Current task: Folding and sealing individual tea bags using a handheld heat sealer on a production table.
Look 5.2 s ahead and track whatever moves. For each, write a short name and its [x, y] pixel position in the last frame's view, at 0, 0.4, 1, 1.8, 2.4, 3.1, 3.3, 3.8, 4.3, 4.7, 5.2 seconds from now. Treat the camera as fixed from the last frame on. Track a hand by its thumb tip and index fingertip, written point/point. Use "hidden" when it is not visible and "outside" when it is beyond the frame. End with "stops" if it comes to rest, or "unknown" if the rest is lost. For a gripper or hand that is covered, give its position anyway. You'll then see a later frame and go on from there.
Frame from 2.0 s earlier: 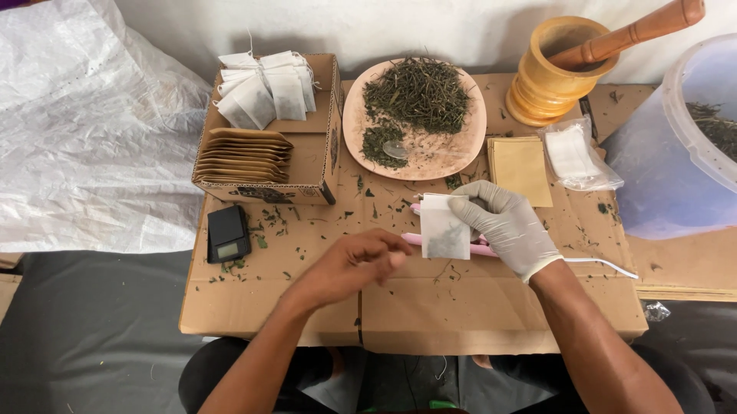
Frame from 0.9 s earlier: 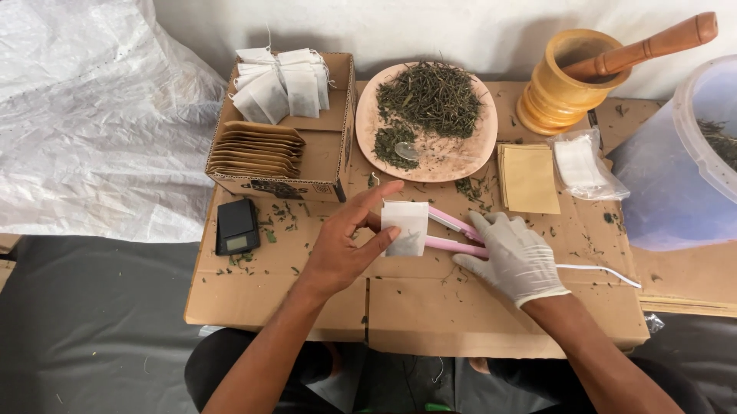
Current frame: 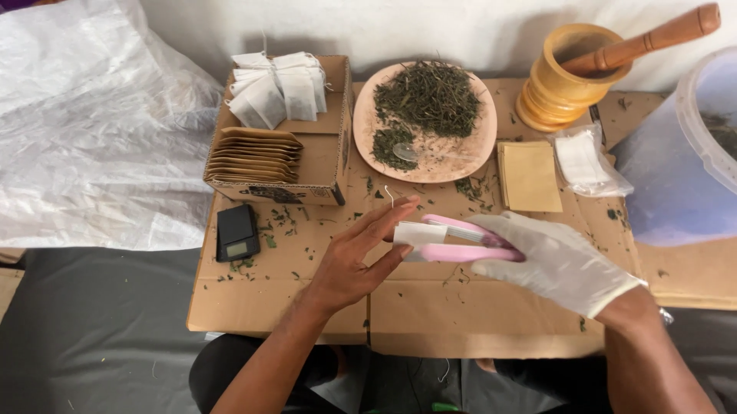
white filled tea bag: [419, 236] [436, 245] [434, 259] [433, 262] hidden hidden hidden hidden hidden [414, 237] [409, 250]
pink handheld heat sealer: [470, 240] [453, 242] [449, 245] [447, 245] [443, 256] [431, 275] [430, 274] [429, 274] [434, 244] [443, 226] [437, 231]
left hand: [406, 247]/[411, 205] [419, 252]/[424, 211] [423, 254]/[429, 216] [423, 253]/[428, 215] [422, 254]/[430, 242] [407, 262]/[413, 261] [404, 258]/[410, 258] [406, 254]/[408, 253] [359, 208]/[389, 186] [416, 248]/[411, 229] [417, 252]/[416, 241]
right hand: [474, 269]/[466, 223] [456, 263]/[453, 227] [451, 264]/[449, 228] [449, 264]/[446, 229] [448, 273]/[449, 249] [432, 290]/[436, 269] [433, 289]/[435, 268] [430, 290]/[427, 263] [436, 265]/[437, 231] [433, 247]/[439, 219] [436, 252]/[441, 225]

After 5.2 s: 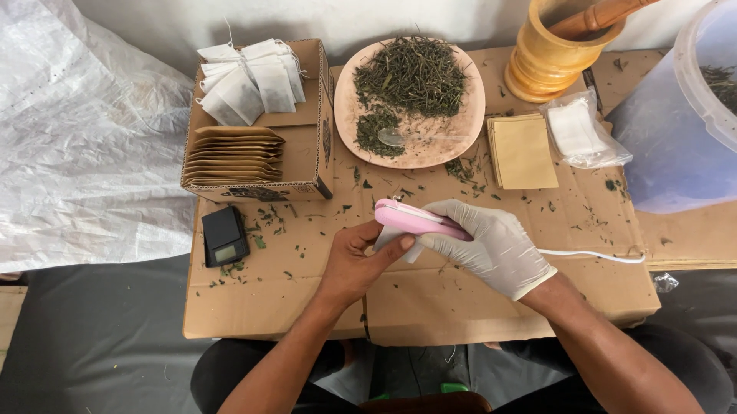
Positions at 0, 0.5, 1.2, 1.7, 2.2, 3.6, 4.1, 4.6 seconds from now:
white filled tea bag: [398, 241] [395, 244] [393, 242] [394, 241] [395, 239] [405, 232] stops
left hand: [406, 244]/[405, 232] [417, 243]/[415, 223] [414, 244]/[412, 226] [415, 241]/[411, 222] [412, 238]/[410, 220] [406, 237]/[406, 232] [395, 226]/[409, 229] [414, 242]/[411, 232]
right hand: [424, 243]/[428, 213] [418, 246]/[422, 214] [420, 245]/[423, 214] [420, 243]/[422, 215] [419, 241]/[419, 217] [428, 225]/[420, 224] stops

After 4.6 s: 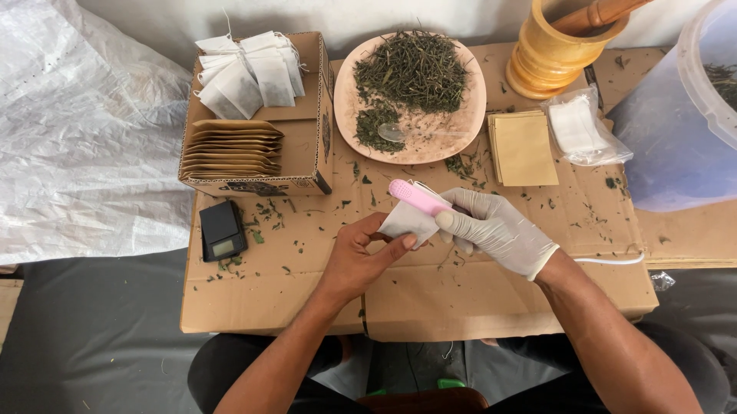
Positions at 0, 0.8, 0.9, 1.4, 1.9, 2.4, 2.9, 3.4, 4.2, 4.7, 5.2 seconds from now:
white filled tea bag: [409, 223] [408, 223] [408, 224] [408, 232] [406, 237] [403, 244] [404, 243] [401, 241] [335, 193] [362, 198] [366, 199]
pink handheld heat sealer: [432, 204] [430, 200] [426, 201] [419, 203] [417, 210] [408, 220] [406, 217] [404, 219] [435, 210] [441, 217] [435, 213]
left hand: [414, 237]/[411, 227] [425, 244]/[422, 230] [414, 239]/[414, 228] [400, 230]/[409, 228] [402, 230]/[407, 240] [405, 232]/[412, 241] [400, 234]/[401, 250] [402, 226]/[407, 239] [328, 196]/[335, 219] [356, 201]/[364, 207] [362, 195]/[371, 199]
right hand: [432, 216]/[424, 213] [432, 213]/[431, 199] [430, 219]/[432, 201] [429, 232]/[431, 205] [427, 234]/[427, 206] [423, 240]/[424, 210] [423, 240]/[424, 210] [422, 244]/[421, 208] [432, 229]/[435, 195] [430, 237]/[434, 195] [525, 198]/[525, 166]

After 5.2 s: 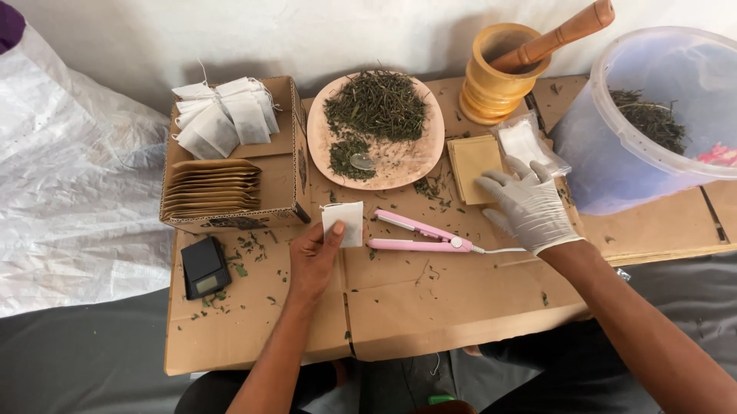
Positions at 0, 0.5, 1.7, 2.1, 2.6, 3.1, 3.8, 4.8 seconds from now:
white filled tea bag: [343, 224] [351, 229] [364, 265] [376, 269] [375, 268] [437, 196] [413, 277] [410, 294]
brown kraft paper pouch: [479, 169] [478, 163] [365, 260] [378, 280] [375, 268] [349, 247] [378, 260] [379, 278]
left hand: [339, 222]/[348, 224] [343, 235]/[350, 233] [356, 266]/[369, 263] [376, 269]/[385, 266] [377, 264]/[387, 261] [346, 250]/[355, 261] [367, 253]/[353, 270] [367, 258]/[364, 267]
right hand: [486, 211]/[483, 182] [508, 192]/[494, 179] [392, 233]/[373, 183] [375, 265]/[359, 216] [391, 256]/[370, 259] [458, 190]/[445, 193] [393, 261]/[405, 264] [377, 254]/[400, 280]

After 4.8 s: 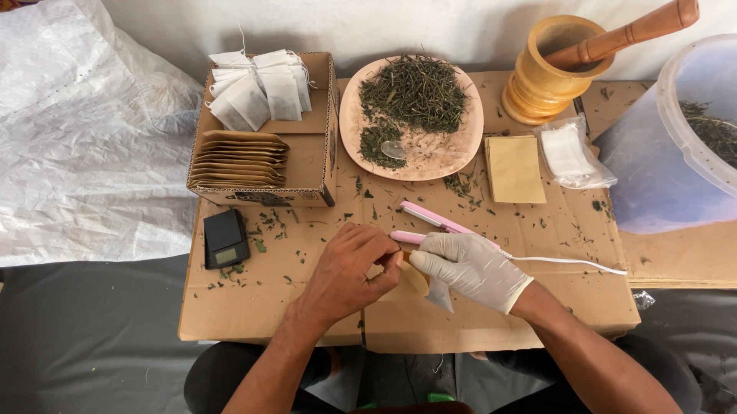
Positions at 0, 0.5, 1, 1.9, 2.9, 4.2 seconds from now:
white filled tea bag: [439, 294] [429, 291] [426, 297] [418, 310] hidden [463, 219]
brown kraft paper pouch: [409, 274] [409, 265] [404, 262] [405, 275] [409, 265] [402, 243]
left hand: [397, 252]/[394, 260] [418, 270]/[412, 253] [414, 252]/[414, 225] [404, 233]/[406, 237] [431, 299]/[420, 228] [425, 268]/[406, 206]
right hand: [409, 249]/[430, 279] [422, 269]/[423, 261] [431, 266]/[422, 255] [418, 282]/[403, 265] [422, 261]/[411, 247] [485, 218]/[474, 203]

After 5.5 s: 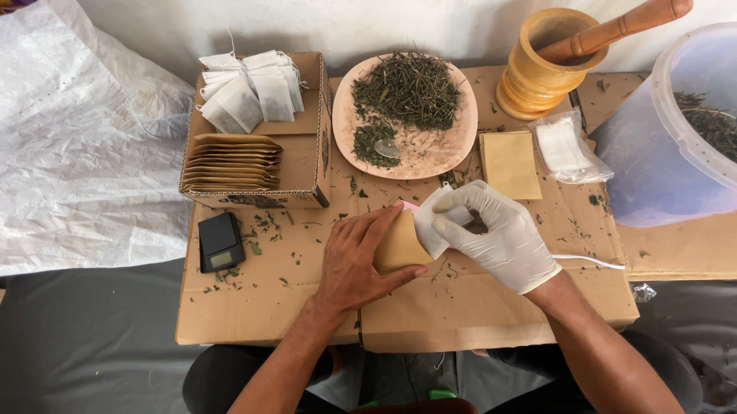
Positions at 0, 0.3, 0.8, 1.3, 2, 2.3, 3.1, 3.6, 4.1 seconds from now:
white filled tea bag: [439, 221] [437, 217] [429, 210] [416, 211] [416, 223] [416, 224] hidden hidden hidden
brown kraft paper pouch: [400, 245] [399, 244] [396, 242] [393, 241] [393, 239] [397, 240] [400, 246] [406, 221] [399, 238]
left hand: [425, 270]/[402, 202] [424, 270]/[401, 200] [423, 265]/[395, 197] [422, 258]/[389, 196] [419, 256]/[390, 202] [415, 254]/[398, 212] [414, 256]/[413, 219] [346, 223]/[373, 193] [351, 227]/[374, 215]
right hand: [438, 222]/[440, 208] [436, 217]/[438, 196] [431, 222]/[434, 194] [418, 225]/[417, 203] [418, 231]/[419, 215] [416, 233]/[416, 222] [400, 271]/[403, 250] [426, 243]/[415, 228] [402, 259]/[383, 231]

